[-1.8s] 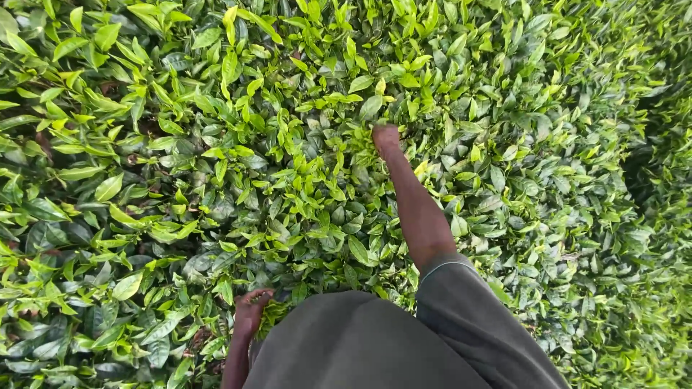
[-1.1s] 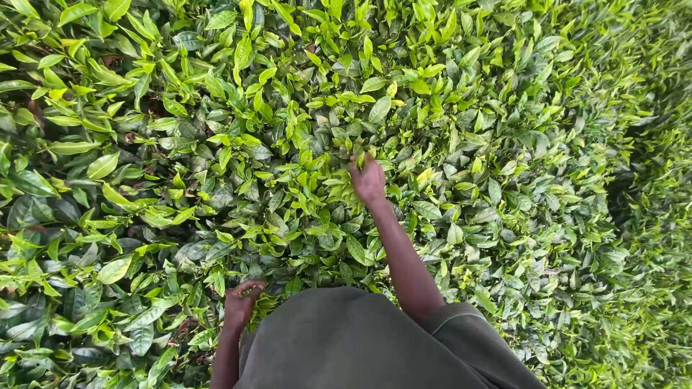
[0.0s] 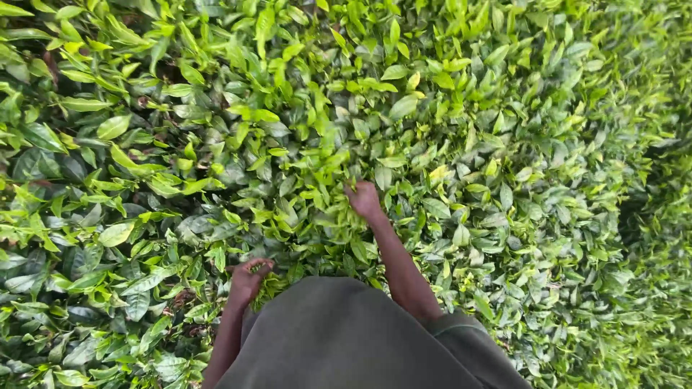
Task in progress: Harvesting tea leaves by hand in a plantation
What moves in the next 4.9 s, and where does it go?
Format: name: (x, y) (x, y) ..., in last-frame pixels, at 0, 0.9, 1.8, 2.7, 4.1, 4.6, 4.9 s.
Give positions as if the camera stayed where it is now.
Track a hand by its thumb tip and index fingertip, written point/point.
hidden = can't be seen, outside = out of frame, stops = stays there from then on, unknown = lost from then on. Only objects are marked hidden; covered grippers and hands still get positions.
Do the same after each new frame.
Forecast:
bunch of plucked tea shoots: (268, 287) (267, 280) (266, 277) (314, 172) (304, 141) (295, 155) (268, 156)
bunch of plucked tea shoots: (346, 211) (350, 198) (322, 184) (349, 268) (346, 271) stops
left hand: (274, 263)/(274, 261) (274, 259)/(275, 258) (272, 255)/(271, 251) (306, 145)/(314, 150) (310, 116)/(309, 118) (312, 142)/(304, 145) (282, 122)/(274, 132)
right hand: (339, 184)/(355, 194) (353, 179)/(354, 171) (327, 163)/(330, 163) (350, 239)/(348, 236) (360, 245)/(355, 250) (360, 253)/(355, 256) (357, 248)/(353, 252)

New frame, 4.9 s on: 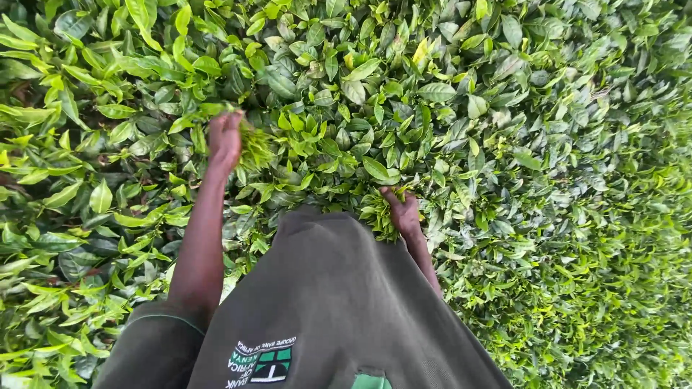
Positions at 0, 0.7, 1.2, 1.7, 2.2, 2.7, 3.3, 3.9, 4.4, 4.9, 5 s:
bunch of plucked tea shoots: (251, 146) (308, 155) (264, 187) (288, 192) (317, 199) (333, 196) (328, 208) (366, 192) (387, 190) (358, 213) (330, 253)
bunch of plucked tea shoots: (379, 214) (374, 209) (377, 213) (381, 213) (382, 216) (387, 219) (407, 219) (423, 225) stops
left hand: (241, 106)/(240, 118) (306, 120)/(300, 144) (260, 166)/(260, 161) (286, 166)/(290, 170) (320, 178)/(322, 173) (329, 171)/(328, 172) (341, 180)/(333, 181) (369, 164)/(362, 161) (390, 177)/(386, 143) (365, 188)/(358, 186) (345, 230)/(326, 221)
right hand: (380, 186)/(379, 189) (377, 183)/(376, 185) (379, 184)/(377, 187) (382, 189)/(381, 192) (385, 192)/(383, 196) (388, 194)/(386, 195) (410, 198)/(409, 196) (422, 202)/(420, 199) (427, 202)/(425, 195) (431, 213)/(430, 203) (425, 215)/(429, 203)

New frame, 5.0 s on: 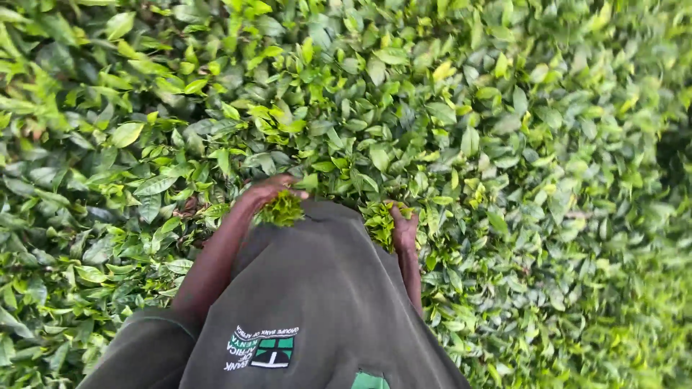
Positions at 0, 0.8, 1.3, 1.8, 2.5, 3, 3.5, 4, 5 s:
bunch of plucked tea shoots: (282, 209) (289, 153) (277, 160) (267, 156) (238, 116) (240, 127) (205, 130) (158, 109) (228, 188)
bunch of plucked tea shoots: (381, 223) (359, 221) (328, 205) (316, 192) (310, 183) (308, 183) (310, 181) (303, 175) (272, 122)
left hand: (309, 189)/(296, 182) (272, 124)/(277, 128) (269, 135)/(271, 133) (258, 126)/(260, 132) (223, 107)/(232, 105) (222, 113)/(226, 115) (187, 119)/(188, 117) (134, 93)/(141, 99) (224, 163)/(230, 156)
right hand: (389, 209)/(397, 211) (358, 201)/(361, 202) (328, 184)/(330, 187) (312, 169)/(313, 170) (306, 163)/(311, 166) (305, 162)/(309, 167) (304, 160)/(314, 168) (299, 150)/(306, 159) (278, 98)/(280, 99)

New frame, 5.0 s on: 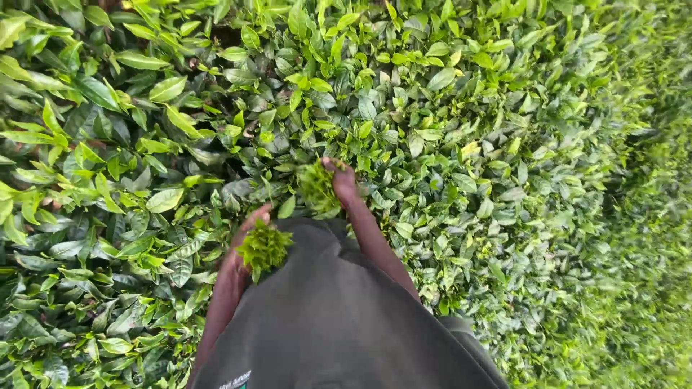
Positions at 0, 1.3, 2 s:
bunch of plucked tea shoots: (264, 246) (278, 285) (282, 274)
bunch of plucked tea shoots: (318, 186) (285, 135) (278, 101)
left hand: (262, 222)/(262, 210) (267, 262)/(263, 258) (271, 250)/(267, 251)
right hand: (326, 164)/(326, 164) (305, 104)/(300, 107) (302, 87)/(296, 92)

